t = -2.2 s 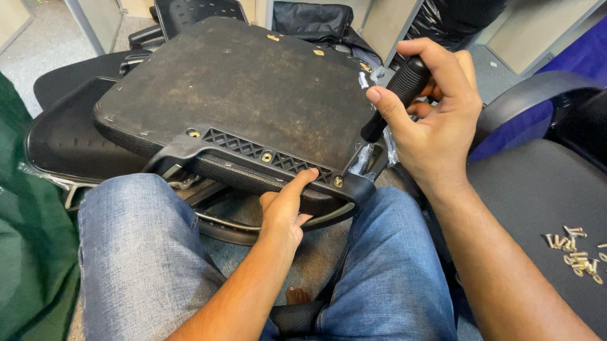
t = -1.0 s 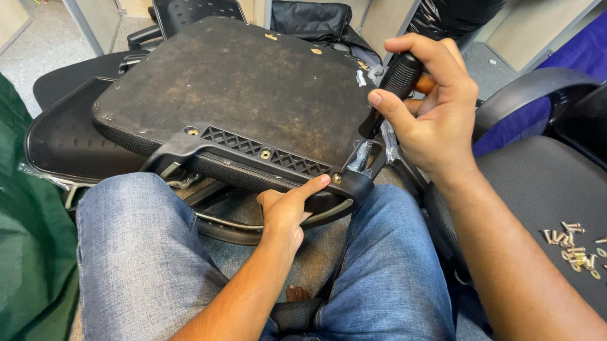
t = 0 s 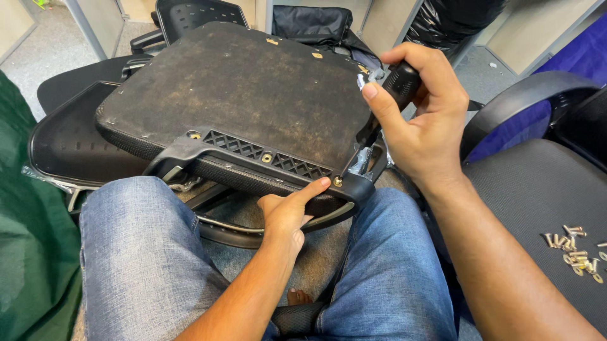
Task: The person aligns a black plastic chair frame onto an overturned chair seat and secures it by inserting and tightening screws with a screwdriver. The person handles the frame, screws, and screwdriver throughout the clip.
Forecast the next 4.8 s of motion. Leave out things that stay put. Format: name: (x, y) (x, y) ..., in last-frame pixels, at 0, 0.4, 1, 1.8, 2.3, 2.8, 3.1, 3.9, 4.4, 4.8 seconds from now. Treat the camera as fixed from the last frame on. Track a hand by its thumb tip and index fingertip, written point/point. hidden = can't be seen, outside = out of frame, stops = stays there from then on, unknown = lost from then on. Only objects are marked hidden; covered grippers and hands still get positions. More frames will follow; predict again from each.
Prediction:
left hand: (326, 180)/(286, 190) (324, 181)/(287, 188) (324, 180)/(284, 192) (324, 181)/(283, 192) (323, 180)/(283, 191) (323, 181)/(284, 188) (322, 181)/(292, 184) (320, 181)/(297, 186) stops
right hand: (365, 86)/(384, 58) (384, 97)/(388, 46) (389, 81)/(372, 61) (404, 82)/(401, 51) (414, 84)/(409, 49) (382, 84)/(392, 63) (394, 91)/(385, 50) (395, 91)/(386, 45) (369, 82)/(380, 54) (390, 90)/(391, 35)

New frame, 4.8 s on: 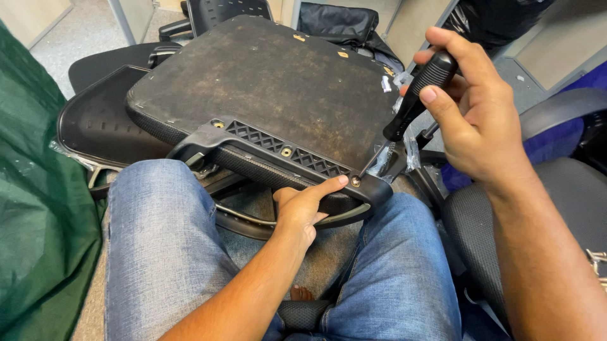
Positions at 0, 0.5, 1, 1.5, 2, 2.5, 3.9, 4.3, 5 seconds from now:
black-handled screwdriver: (412, 106) (408, 112) (413, 116) (414, 115) (405, 106) (407, 108) (410, 109) (408, 112) (422, 116)
brass screw: (356, 181) (359, 181) (360, 182) (360, 182) (362, 181) (359, 182) (361, 182) (363, 181) (368, 194)
left hand: (342, 180)/(316, 180) (343, 179)/(303, 184) (344, 179)/(300, 186) (344, 180)/(305, 184) (345, 180)/(303, 187) (344, 179)/(302, 186) (345, 181)/(303, 185) (343, 180)/(307, 186) (332, 173)/(322, 180)
right hand: (425, 93)/(433, 37) (432, 92)/(434, 41) (418, 75)/(436, 54) (419, 79)/(441, 50) (406, 82)/(426, 34) (411, 76)/(422, 45) (432, 82)/(431, 47) (413, 76)/(421, 54) (448, 82)/(449, 41)

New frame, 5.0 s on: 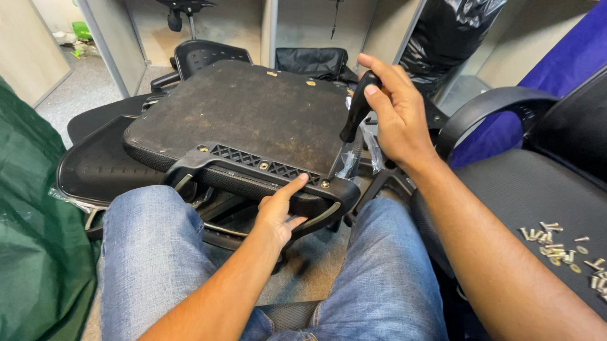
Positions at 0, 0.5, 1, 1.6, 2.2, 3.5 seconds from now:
brass screw: (325, 184) (324, 187) (324, 184) (329, 183) (329, 183) (340, 172)
left hand: (303, 178)/(299, 189) (292, 178)/(294, 186) (290, 179)/(286, 193) (278, 172)/(283, 184) (281, 171)/(286, 186) (306, 177)/(296, 190)
right hand: (369, 89)/(361, 60) (367, 103)/(363, 71) (356, 98)/(361, 69) (358, 104)/(348, 72) (353, 99)/(349, 73) (363, 91)/(357, 53)

